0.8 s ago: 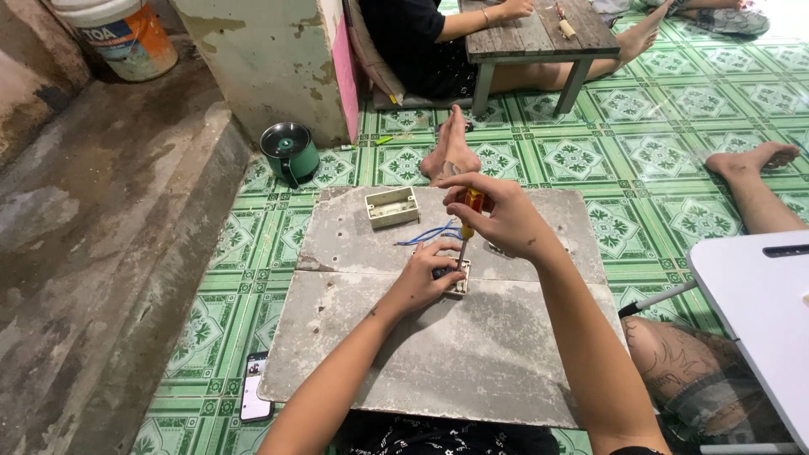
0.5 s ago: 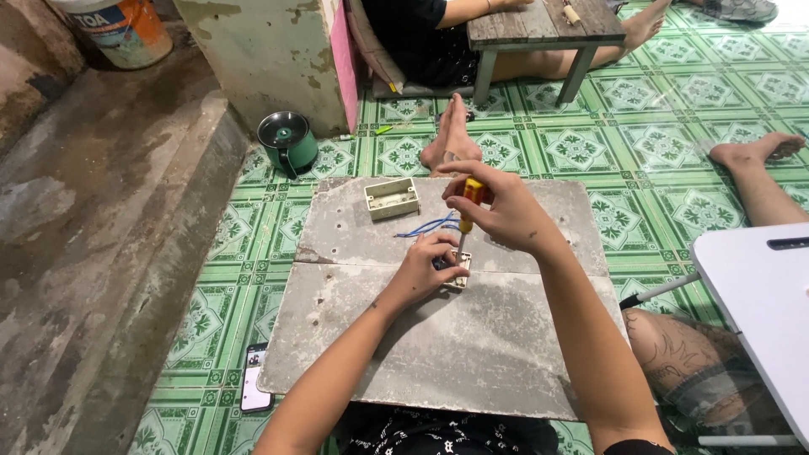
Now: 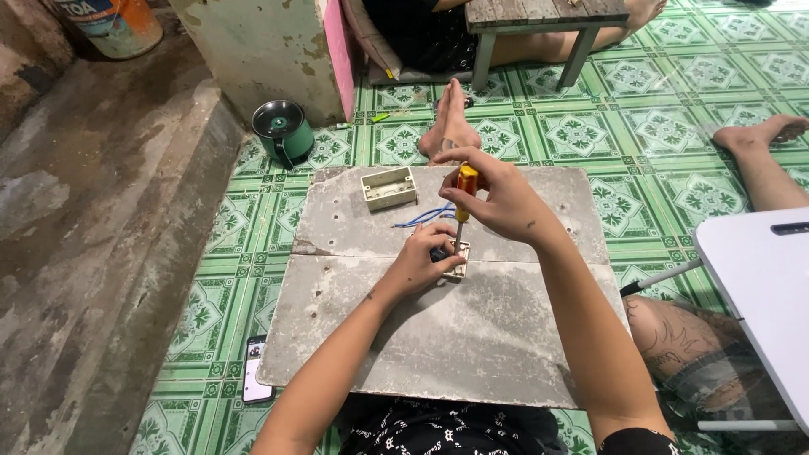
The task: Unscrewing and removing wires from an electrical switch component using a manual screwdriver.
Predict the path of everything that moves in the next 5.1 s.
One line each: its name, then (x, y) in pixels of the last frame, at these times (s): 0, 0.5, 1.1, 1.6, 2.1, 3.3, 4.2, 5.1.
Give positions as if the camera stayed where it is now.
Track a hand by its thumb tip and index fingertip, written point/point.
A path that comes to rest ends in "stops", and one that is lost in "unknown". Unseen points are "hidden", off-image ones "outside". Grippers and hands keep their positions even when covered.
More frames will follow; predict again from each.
red and yellow screwdriver: (463, 211) (465, 209) (463, 208) (477, 198) (475, 200) (513, 232) hidden hidden
cream switch plate with wiring: (450, 259) (451, 258) (450, 257) (447, 259) (446, 259) (440, 265) (406, 281) (399, 287)
black switch module: hidden hidden hidden (447, 254) (448, 251) (449, 258) (418, 272) (393, 249)
left hand: (464, 260)/(455, 258) (466, 260)/(460, 254) (465, 260)/(458, 256) (443, 275)/(463, 226) (445, 268)/(460, 222) (454, 271)/(454, 229) (420, 287)/(421, 245) (397, 258)/(391, 233)
right hand: (444, 195)/(436, 157) (446, 194)/(438, 159) (452, 191)/(442, 152) (471, 171)/(464, 138) (466, 174)/(457, 145) (476, 200)/(470, 176) (440, 274)/(435, 257) (420, 281)/(424, 277)

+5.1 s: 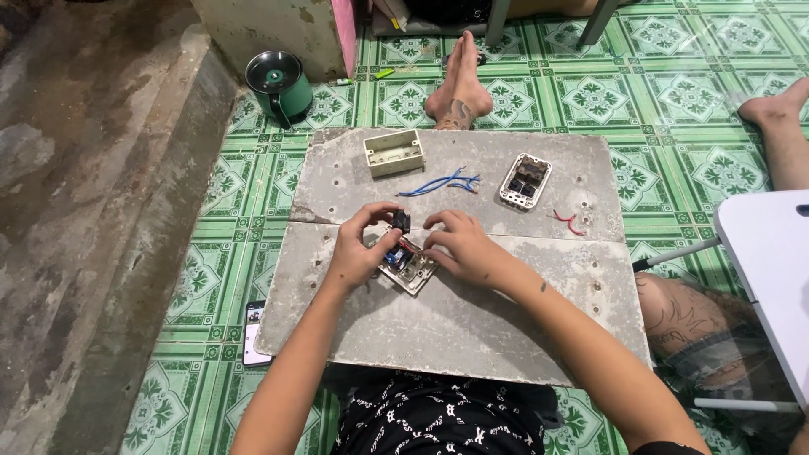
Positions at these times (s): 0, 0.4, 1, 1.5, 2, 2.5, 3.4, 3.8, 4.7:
red and yellow screwdriver: hidden (498, 263) (498, 263) (498, 263) (498, 263) (498, 263) (507, 253) (564, 174) (558, 175)
black switch module: (401, 222) (402, 224) (421, 226) (428, 220) (432, 217) (450, 212) (428, 195) (422, 195) (433, 209)
small dark metal clip: hidden (439, 237) hidden hidden hidden hidden hidden (485, 224) (485, 224)
left hand: (405, 233)/(400, 206) (406, 233)/(403, 209) (423, 244)/(422, 208) (427, 236)/(424, 187) (432, 232)/(426, 182) (440, 220)/(453, 173) (419, 190)/(434, 183) (413, 194)/(429, 179) (433, 219)/(448, 199)
right hand: (428, 256)/(432, 252) (446, 237)/(447, 238) (467, 223)/(462, 206) (455, 234)/(434, 213) (453, 232)/(441, 212) (457, 222)/(455, 197) (480, 245)/(474, 213) (615, 148)/(622, 132) (611, 159)/(631, 141)

